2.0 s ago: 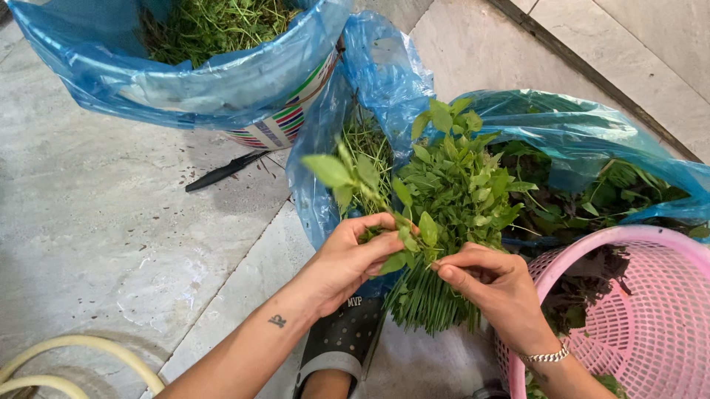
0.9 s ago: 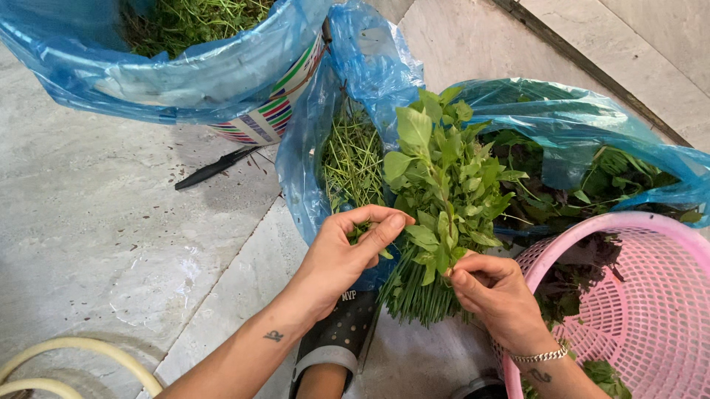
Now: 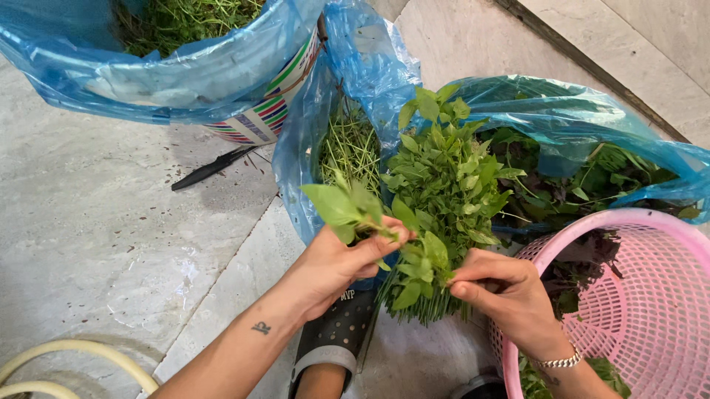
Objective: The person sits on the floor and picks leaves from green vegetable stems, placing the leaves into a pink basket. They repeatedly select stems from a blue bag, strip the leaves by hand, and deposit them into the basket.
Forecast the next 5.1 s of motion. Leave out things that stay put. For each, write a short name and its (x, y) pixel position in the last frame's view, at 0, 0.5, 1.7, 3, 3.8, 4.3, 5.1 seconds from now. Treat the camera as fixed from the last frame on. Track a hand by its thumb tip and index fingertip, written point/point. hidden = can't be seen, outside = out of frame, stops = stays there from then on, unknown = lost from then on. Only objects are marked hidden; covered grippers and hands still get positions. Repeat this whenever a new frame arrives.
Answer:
leafy basil sprig: (399, 236) (536, 196) (517, 207) (464, 220) (490, 237) (473, 243) (482, 233)
left hand: (401, 235)/(399, 230) (393, 238)/(407, 243) (366, 230)/(379, 217) (461, 272)/(465, 262) (519, 306)/(529, 301) (503, 298)/(490, 307) (467, 263)/(466, 271)
right hand: (451, 287)/(447, 283) (528, 293)/(525, 292) (525, 299)/(521, 294) (476, 307)/(467, 308) (515, 320)/(520, 331) (510, 315)/(523, 342) (505, 312)/(514, 332)

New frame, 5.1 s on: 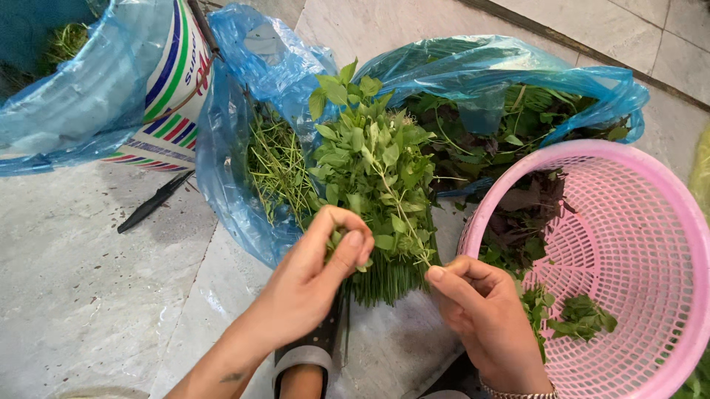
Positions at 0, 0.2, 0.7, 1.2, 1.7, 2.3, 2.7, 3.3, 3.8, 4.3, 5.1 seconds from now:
leafy basil sprig: (397, 202) (400, 199) (414, 194) (416, 199) (405, 212) (394, 209) (412, 194) (443, 198) (622, 277) (704, 322) outside
left hand: (359, 234)/(366, 242) (389, 236)/(399, 234) (427, 242)/(436, 235) (439, 259)/(443, 256) (438, 260)/(429, 262) (431, 258)/(405, 276) (364, 229)/(362, 233) (432, 239)/(443, 248) (657, 305)/(652, 301) (692, 348)/(685, 345) (690, 349)/(677, 351)
right hand: (433, 273)/(444, 290) (439, 273)/(447, 290) (453, 275)/(443, 285) (464, 281)/(454, 293) (455, 287)/(453, 302) (442, 286)/(446, 303) (452, 289)/(452, 301) (483, 313)/(481, 318) (613, 384)/(609, 387) (698, 337)/(700, 332) outside

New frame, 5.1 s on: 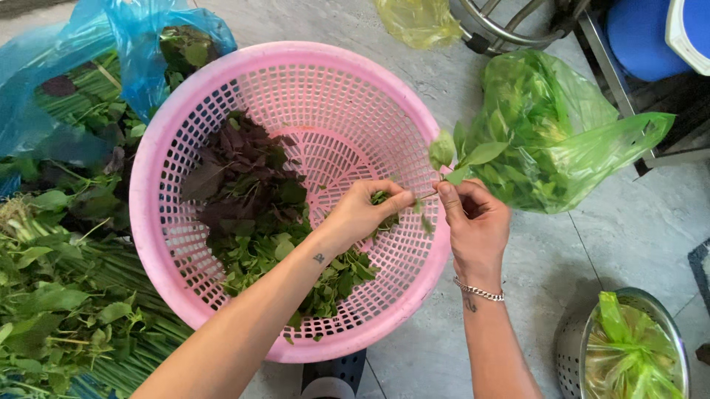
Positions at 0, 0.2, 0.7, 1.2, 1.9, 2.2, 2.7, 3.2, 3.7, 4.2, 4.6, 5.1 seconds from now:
leafy basil sprig: (453, 168) (457, 168) (467, 177) (444, 178) (452, 179) (449, 179) (446, 182) (451, 182) (449, 183) (450, 182) (485, 178) (436, 199)
left hand: (411, 195)/(411, 201) (403, 193)/(403, 201) (380, 192)/(378, 201) (417, 201)/(419, 205) (408, 201)/(408, 216) (407, 199)/(412, 210) (423, 216)/(425, 216) (416, 206)/(421, 214) (400, 203)/(407, 214) (412, 215)/(409, 222) (382, 206)/(379, 209) (398, 216)/(396, 210)
right hand: (438, 181)/(438, 189) (443, 180)/(442, 189) (460, 182)/(457, 191) (434, 185)/(435, 193) (442, 185)/(440, 195) (434, 186)/(437, 198) (428, 187)/(434, 196) (435, 188)/(437, 198) (437, 190)/(437, 199) (439, 191)/(438, 200) (476, 194)/(468, 200) (446, 217)/(440, 211)

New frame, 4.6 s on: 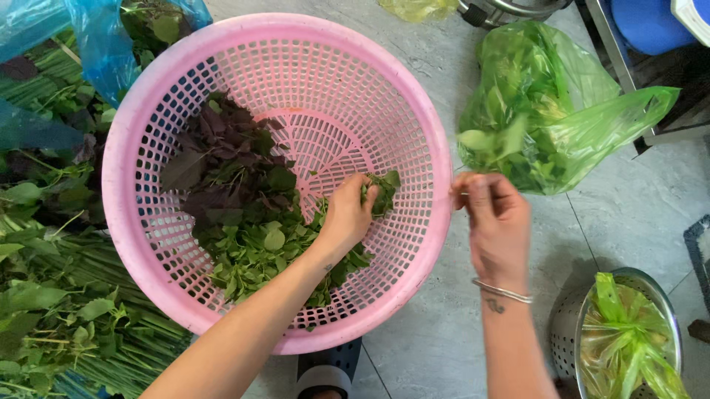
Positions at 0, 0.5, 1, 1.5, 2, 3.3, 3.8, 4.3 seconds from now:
leafy basil sprig: (483, 161) (431, 184) (423, 208) (458, 240) hidden hidden hidden hidden
left hand: (375, 191)/(372, 195) (391, 203)/(389, 196) (411, 199)/(408, 204) (382, 180)/(384, 173) (308, 258)/(311, 277) (33, 397)/outside outside outside
right hand: (473, 177)/(465, 184) (441, 203)/(435, 196) (425, 212)/(430, 202) (437, 203)/(447, 189) (415, 184)/(405, 168) (18, 370)/(21, 363) (8, 390)/(29, 386) outside

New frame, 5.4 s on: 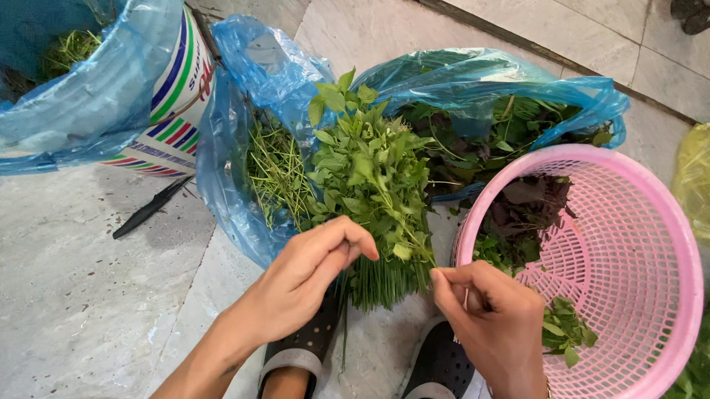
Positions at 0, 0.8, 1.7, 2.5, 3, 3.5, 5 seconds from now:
leafy basil sprig with light green stem: (394, 211) (398, 200) (404, 211) (405, 205) (393, 206) (407, 207) (403, 231)
left hand: (344, 242)/(373, 253) (404, 250)/(407, 235) (411, 267)/(407, 266) (307, 204)/(298, 180) (396, 249)/(396, 240) (342, 218)/(354, 224) (344, 208)/(357, 210)
right hand: (437, 275)/(440, 289) (441, 277)/(443, 294) (435, 276)/(439, 294) (435, 273)/(436, 286) (426, 279)/(427, 295) (455, 277)/(456, 295) (458, 294)/(464, 317)

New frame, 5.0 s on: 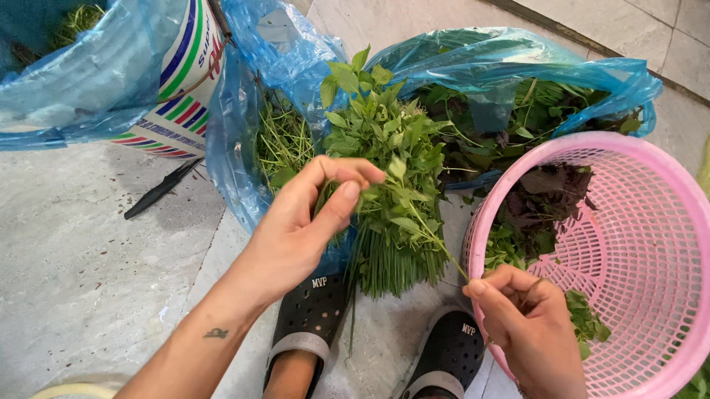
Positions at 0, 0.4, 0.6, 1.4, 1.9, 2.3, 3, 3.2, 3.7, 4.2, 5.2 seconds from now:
leafy basil sprig with light green stem: (416, 216) (414, 215) (414, 218) (422, 215) (413, 231) (412, 252) (424, 224) (416, 227) (415, 236) (426, 228) (417, 224)
left hand: (358, 188)/(371, 191) (402, 231)/(411, 227) (406, 234)/(421, 223) (336, 191)/(344, 196) (392, 227)/(402, 216) (379, 238)/(378, 241) (354, 196)/(369, 193) (394, 222)/(397, 209) (396, 230)/(399, 222) (336, 189)/(345, 190) (302, 188)/(313, 183)
right hand: (472, 282)/(476, 305) (474, 285)/(468, 295) (470, 290)/(465, 303) (479, 288)/(489, 304) (466, 296)/(469, 311) (464, 297)/(476, 316) (477, 288)/(484, 304) (472, 291)/(472, 306) (466, 294)/(467, 309) (488, 299)/(490, 314) (447, 274)/(443, 286)

